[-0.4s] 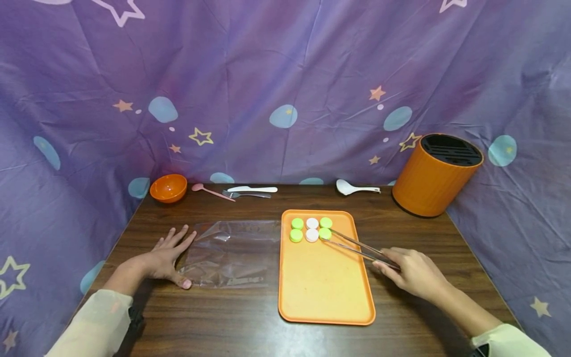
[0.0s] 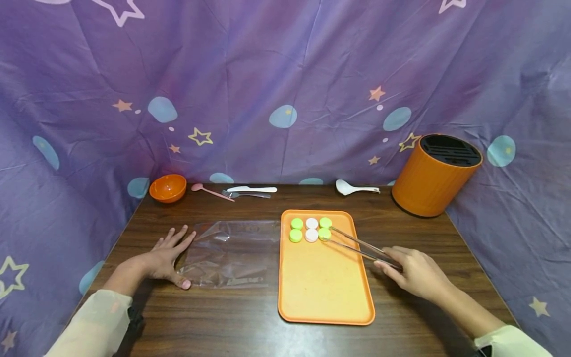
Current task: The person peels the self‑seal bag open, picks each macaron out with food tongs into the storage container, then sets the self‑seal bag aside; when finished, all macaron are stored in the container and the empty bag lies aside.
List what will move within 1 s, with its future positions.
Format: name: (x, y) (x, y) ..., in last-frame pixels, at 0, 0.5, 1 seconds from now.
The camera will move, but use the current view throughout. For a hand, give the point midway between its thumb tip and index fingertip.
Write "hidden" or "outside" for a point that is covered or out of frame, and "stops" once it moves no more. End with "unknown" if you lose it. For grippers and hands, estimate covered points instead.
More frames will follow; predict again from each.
metal food tongs: (364, 251) (397, 235) (401, 241)
right hand: (384, 258) (412, 246) (417, 258)

